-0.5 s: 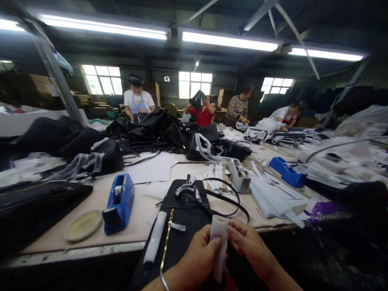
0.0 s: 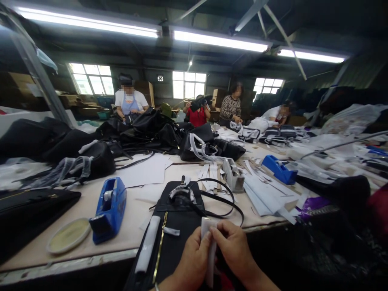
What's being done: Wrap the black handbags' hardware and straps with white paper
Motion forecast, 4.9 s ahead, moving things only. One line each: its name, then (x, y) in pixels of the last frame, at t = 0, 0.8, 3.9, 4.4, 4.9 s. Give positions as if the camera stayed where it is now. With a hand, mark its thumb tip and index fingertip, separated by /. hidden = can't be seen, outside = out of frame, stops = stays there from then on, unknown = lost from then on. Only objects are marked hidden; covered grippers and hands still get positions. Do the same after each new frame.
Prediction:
white wrapping paper: (209, 245) (209, 242) (211, 235) (214, 238) (216, 237)
left hand: (213, 230)/(216, 237) (210, 230)/(210, 232) (214, 233)/(213, 244) (215, 242)/(217, 250) (214, 247)/(216, 226)

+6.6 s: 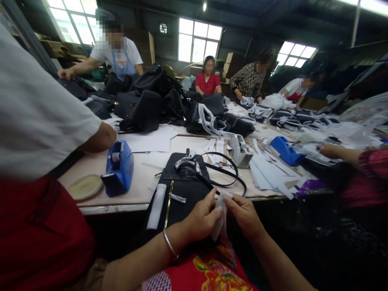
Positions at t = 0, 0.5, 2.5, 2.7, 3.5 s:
white wrapping paper: (221, 213) (229, 215) hidden (225, 205) (231, 208)
left hand: (222, 209)/(221, 192) (227, 225)/(229, 230) unknown
right hand: (225, 199)/(224, 206) (233, 197)/(235, 212) (247, 156)/(246, 161) unknown

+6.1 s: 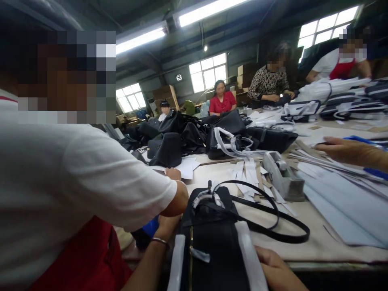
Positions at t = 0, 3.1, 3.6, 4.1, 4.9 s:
black handbag with gold zipper: (211, 247) (164, 149) stops
white wrapping paper sheet: hidden (198, 192) (188, 198) (192, 204) (200, 214)
right hand: (241, 265)/(229, 255) (216, 199)/(214, 198) (198, 192)/(195, 186) (189, 185)/(187, 184) (207, 189)/(213, 179)

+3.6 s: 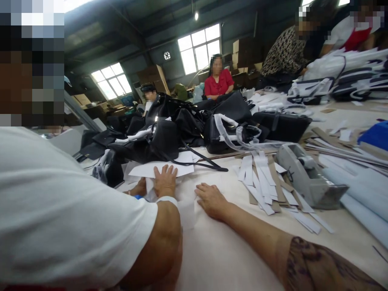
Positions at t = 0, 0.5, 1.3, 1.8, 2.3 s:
white wrapping paper sheet: (187, 215) (193, 222) (203, 233) hidden hidden
right hand: (199, 200)/(194, 192) (186, 190)/(184, 189) (211, 197)/(217, 183) (187, 187)/(185, 181) (199, 198)/(197, 205)

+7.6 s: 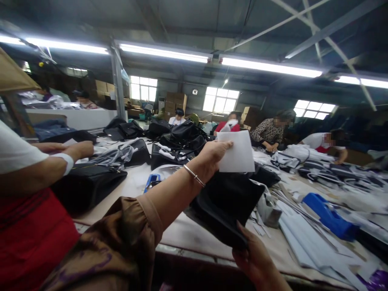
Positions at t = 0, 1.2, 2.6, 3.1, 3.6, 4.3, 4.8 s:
black handbag with gold zipper: (224, 204) (214, 225) (213, 228) (208, 221) (206, 227) (209, 227) (210, 228)
white wrapping paper sheet: (236, 152) (188, 241) (177, 204) (183, 201) (181, 208) (186, 208) (186, 208)
left hand: (236, 141)/(235, 142) (185, 229)/(187, 222) (176, 192)/(185, 195) (151, 184)/(154, 183) (183, 195)/(191, 194) (184, 195)/(190, 190) (187, 197)/(193, 194)
right hand: (235, 224)/(239, 236) (242, 225)/(246, 212) (184, 199)/(183, 200) (185, 188)/(187, 196) (186, 189)/(188, 195) (187, 190)/(188, 196) (188, 194)/(191, 200)

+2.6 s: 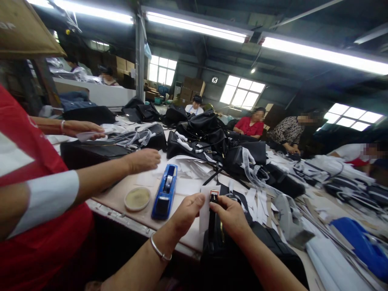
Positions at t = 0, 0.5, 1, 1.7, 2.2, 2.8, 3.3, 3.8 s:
black handbag with gold zipper: (249, 247) (245, 239) (240, 244) (246, 246) (247, 248) (249, 252) (254, 252) (246, 254)
white wrapping paper sheet: (206, 209) (211, 205) (208, 212) (214, 214) (215, 214) (217, 220) (219, 204) (213, 220)
left hand: (206, 195)/(214, 199) (177, 180)/(180, 178) (212, 199)/(219, 197) (215, 199)/(219, 193) (217, 202)/(222, 199) (215, 200)/(219, 201) (214, 207)/(217, 195) (222, 210)/(223, 213)
right hand: (211, 203)/(208, 201) (213, 190)/(213, 198) (214, 191)/(214, 198) (216, 192)/(215, 200) (220, 200)/(219, 205) (218, 201)/(222, 210) (217, 201)/(223, 214) (221, 200)/(224, 212)

